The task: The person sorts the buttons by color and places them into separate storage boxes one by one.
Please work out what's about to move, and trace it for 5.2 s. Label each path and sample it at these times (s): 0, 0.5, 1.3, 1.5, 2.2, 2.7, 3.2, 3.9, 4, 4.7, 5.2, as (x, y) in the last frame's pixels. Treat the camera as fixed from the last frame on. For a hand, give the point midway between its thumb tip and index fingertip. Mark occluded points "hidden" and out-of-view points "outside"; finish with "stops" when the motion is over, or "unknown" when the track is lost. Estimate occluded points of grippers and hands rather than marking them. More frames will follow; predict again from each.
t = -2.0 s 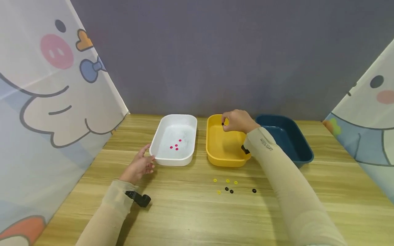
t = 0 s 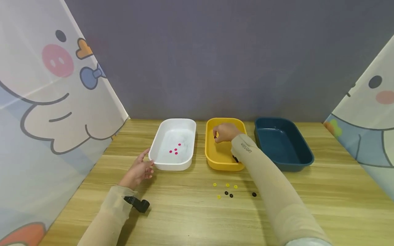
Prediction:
right hand: (216, 141) (215, 139) (235, 156) (242, 162) (253, 177) (255, 189) (256, 196) (260, 198) stops

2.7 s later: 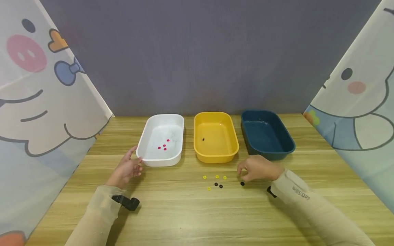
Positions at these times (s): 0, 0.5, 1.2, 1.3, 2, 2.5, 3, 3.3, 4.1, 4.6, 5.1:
small black button: (242, 183) (242, 183) (242, 183) (242, 183) (242, 183) (242, 184) (242, 184) (241, 184) (236, 162) (232, 155) (226, 146)
right hand: (243, 180) (244, 186) (248, 187) (248, 187) (248, 187) (248, 188) (250, 188) (249, 187) (240, 165) (235, 157) (229, 149)

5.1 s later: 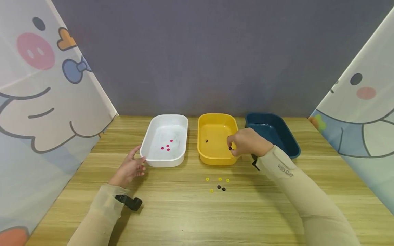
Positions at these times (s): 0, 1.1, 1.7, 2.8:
small black button: (230, 148) (216, 132) (212, 128) (208, 127)
right hand: (232, 152) (217, 135) (213, 130) (209, 129)

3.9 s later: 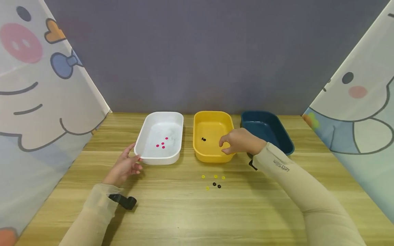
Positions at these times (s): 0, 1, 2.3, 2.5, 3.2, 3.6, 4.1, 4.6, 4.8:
right hand: (222, 151) (223, 170) (222, 184) (221, 186) (222, 188) stops

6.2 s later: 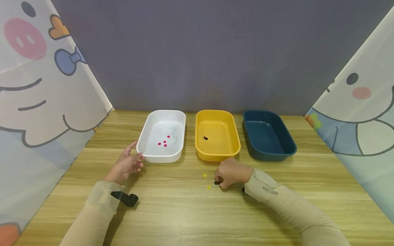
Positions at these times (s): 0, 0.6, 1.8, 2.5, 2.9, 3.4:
small black button: (219, 183) (218, 179) (222, 169) (222, 161) (216, 148) (216, 136)
right hand: (223, 188) (220, 183) (224, 174) (223, 164) (218, 151) (217, 139)

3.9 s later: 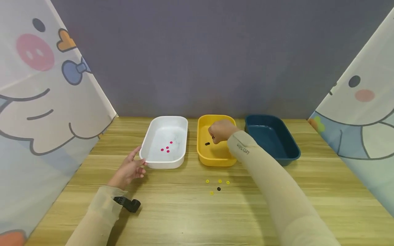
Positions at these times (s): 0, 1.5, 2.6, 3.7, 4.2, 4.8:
small black button: (214, 137) (217, 133) (218, 145) stops
right hand: (216, 140) (221, 136) (223, 146) (219, 170) (219, 181) (220, 193)

